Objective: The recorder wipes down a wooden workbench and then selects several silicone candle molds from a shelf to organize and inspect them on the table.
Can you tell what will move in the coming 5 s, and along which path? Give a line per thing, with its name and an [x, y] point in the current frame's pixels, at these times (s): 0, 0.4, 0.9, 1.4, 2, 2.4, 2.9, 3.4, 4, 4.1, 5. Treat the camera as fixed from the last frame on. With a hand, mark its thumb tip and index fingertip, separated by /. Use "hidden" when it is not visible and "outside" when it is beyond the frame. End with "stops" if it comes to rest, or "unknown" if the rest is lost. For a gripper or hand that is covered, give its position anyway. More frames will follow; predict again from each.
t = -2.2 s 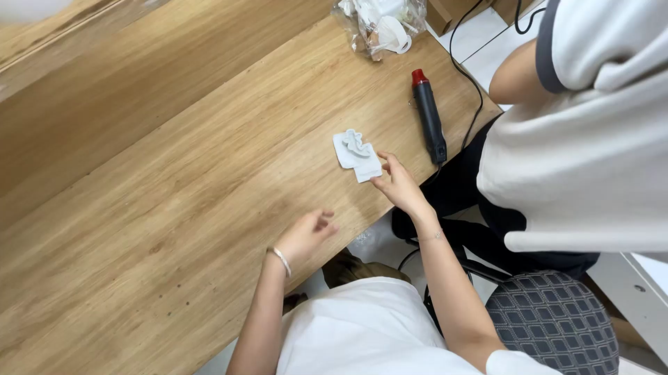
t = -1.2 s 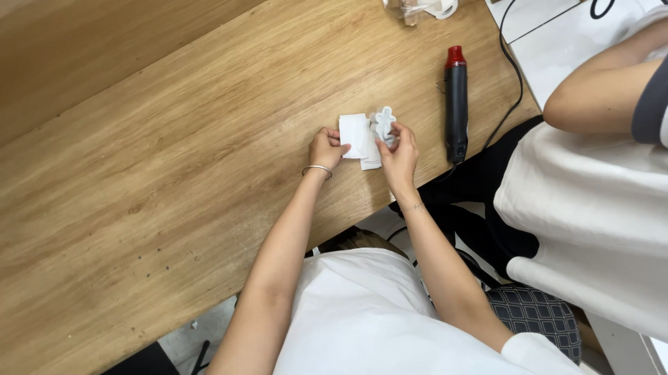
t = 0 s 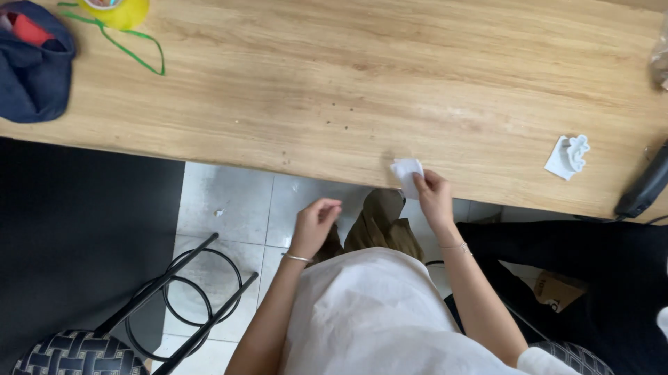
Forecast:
white folded tissue: [407, 174] [476, 100] [306, 34] [262, 74] [288, 42] [291, 27] [212, 160] [356, 8] [206, 147] [179, 206] [184, 161]
left hand: [338, 209]/[340, 203] [259, 248]/[260, 242] [293, 276]/[291, 270] [240, 173]/[230, 171] [235, 166]/[229, 165] [235, 139]/[228, 141] [246, 232]/[245, 233] [239, 267]/[241, 269] [217, 246]/[219, 250] [211, 236]/[213, 240] [206, 241]/[208, 243]
right hand: [416, 174]/[411, 172] [487, 108]/[481, 97] [308, 57]/[299, 32] [289, 84]/[270, 71] [299, 62]/[282, 43] [310, 44]/[291, 28] [244, 167]/[219, 166] [369, 9]/outside [250, 159]/[227, 153] [221, 203]/[202, 197] [226, 174]/[199, 169]

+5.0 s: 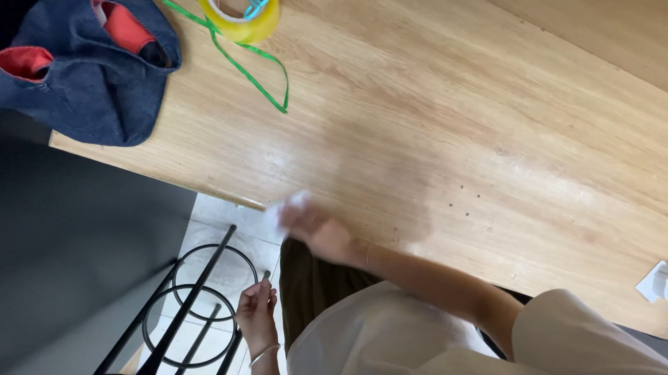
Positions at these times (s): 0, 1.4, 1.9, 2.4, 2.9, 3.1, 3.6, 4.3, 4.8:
white folded tissue: [286, 211] outside [263, 129] [389, 157] [495, 180] [581, 181] [603, 78] [350, 286] [469, 161]
left hand: [264, 286]/[264, 288] [258, 297]/[259, 300] [255, 295]/[255, 296] [248, 296]/[248, 298] [260, 270]/[258, 273] [271, 266]/[268, 268] unknown
right hand: [312, 223]/[287, 213] [301, 25]/[289, 7] [279, 130]/[262, 120] [235, 262]/[209, 267] [509, 187]/[505, 175] [593, 186]/[594, 179] [593, 79]/[592, 74] [369, 278]/[356, 280] [469, 179]/[462, 162]

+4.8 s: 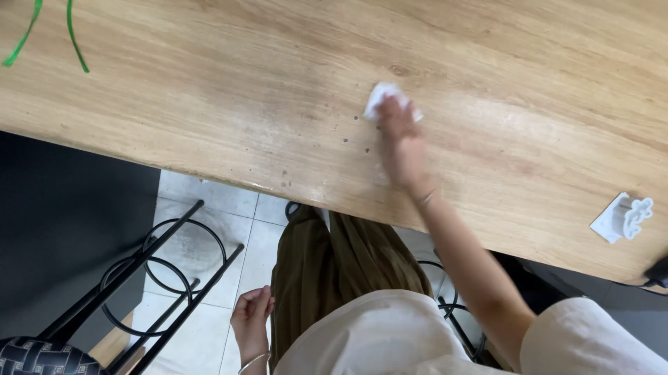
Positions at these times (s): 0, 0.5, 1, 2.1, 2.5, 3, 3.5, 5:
white folded tissue: [388, 102] [473, 154] [303, 260] [594, 267] [457, 130] [564, 166] [541, 256] [579, 249]
left hand: [266, 289]/[266, 292] [255, 288]/[254, 292] [249, 288]/[247, 288] [348, 244]/[343, 242] [375, 237]/[369, 236] [379, 213]/[372, 211] [399, 203]/[394, 200] outside
right hand: [394, 123]/[379, 103] [479, 176]/[474, 160] [310, 268]/[294, 260] [568, 276]/[591, 261] [457, 152]/[467, 123] [554, 185]/[572, 165] [535, 265]/[544, 257] [585, 241]/[590, 241]

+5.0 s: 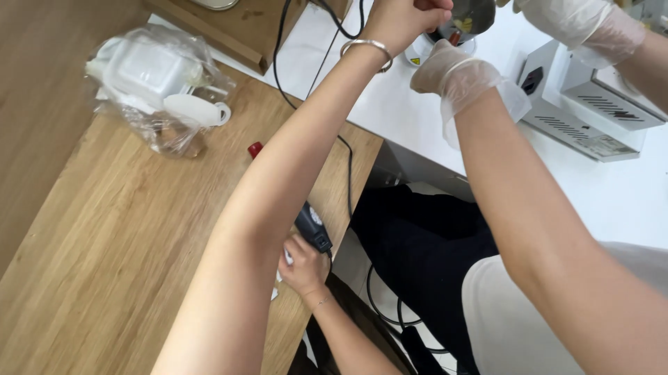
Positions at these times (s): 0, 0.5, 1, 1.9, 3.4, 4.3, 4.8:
white folded tissue: [286, 257] [291, 256] [297, 255] [261, 250] [225, 261] outside outside
small white silicone mold: hidden hidden hidden [217, 292] outside outside outside
white square tissue: [274, 290] [274, 290] [274, 290] [250, 279] [159, 362] outside outside
right hand: [279, 246]/[280, 239] [435, 90]/[452, 69] [313, 217]/[330, 193] [265, 241]/[268, 239] [240, 258]/[227, 256] [40, 217]/outside [17, 230]/outside

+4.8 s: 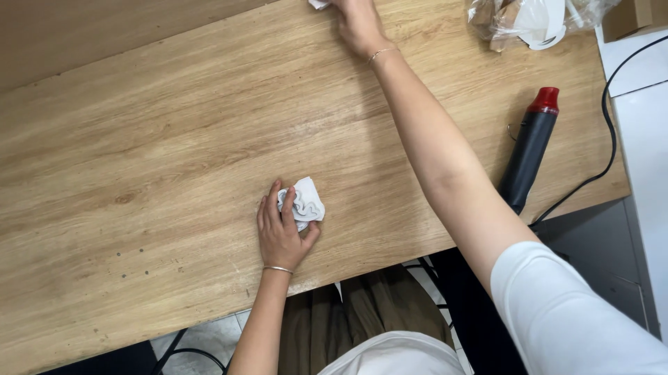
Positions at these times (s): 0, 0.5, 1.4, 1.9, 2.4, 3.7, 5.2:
white folded tissue: [319, 4] [365, 87] [445, 233] [378, 21] [434, 232] [405, 123] [501, 252]
small white silicone mold: [300, 204] [301, 204] [307, 191] [309, 200] [308, 195] [309, 189] [306, 195]
white square tissue: [309, 196] [309, 196] [313, 182] [315, 190] [313, 187] [311, 182] [303, 187]
left hand: [311, 221]/[290, 188] [313, 220]/[291, 186] [318, 207]/[297, 177] [319, 215]/[299, 183] [319, 209]/[298, 179] [321, 205]/[299, 174] [318, 209]/[296, 182]
right hand: [340, 8]/[322, 1] [332, 8]/[333, 18] [468, 235]/[451, 226] [398, 28]/[386, 19] [449, 236]/[433, 238] [438, 130]/[414, 129] [513, 225]/[510, 211]

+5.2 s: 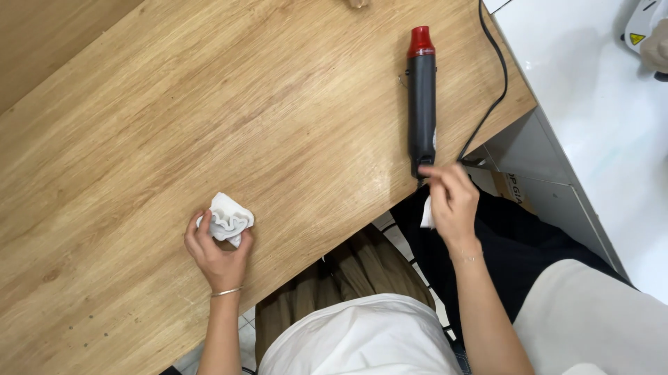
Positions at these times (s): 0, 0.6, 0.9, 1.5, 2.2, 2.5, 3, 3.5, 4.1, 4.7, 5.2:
white folded tissue: [428, 213] [478, 147] [502, 103] outside [412, 91] [410, 43] [399, 211] [398, 253] [442, 191] [396, 125] [394, 213]
small white silicone mold: [227, 221] [278, 151] [282, 140] [286, 141] [283, 139] [283, 138] [283, 138] [295, 146] [448, 92] [443, 80] [443, 80]
white square tissue: [229, 211] [285, 155] [290, 144] [292, 146] [290, 147] [290, 145] [289, 146] [298, 152] [447, 98] [440, 90] [440, 90]
black heat gun with red nozzle: [422, 102] [511, 62] [532, 24] [534, 37] stops
left hand: [246, 230]/[209, 213] [292, 161]/[262, 133] [296, 150]/[264, 122] [297, 150]/[265, 123] [295, 150]/[263, 124] [296, 149]/[264, 123] [299, 152]/[264, 123] [304, 171]/[284, 126] [436, 104]/[441, 62] [295, 238]/[278, 216] outside
right hand: [430, 182]/[424, 169] [480, 113]/[508, 102] [506, 71]/[535, 60] [444, 5]/outside [424, 96]/[418, 85] [406, 66]/[396, 60] [418, 213]/[395, 209] [413, 254]/[394, 252] [453, 194]/[441, 186] [401, 136]/[394, 130] [302, 173]/[297, 163]

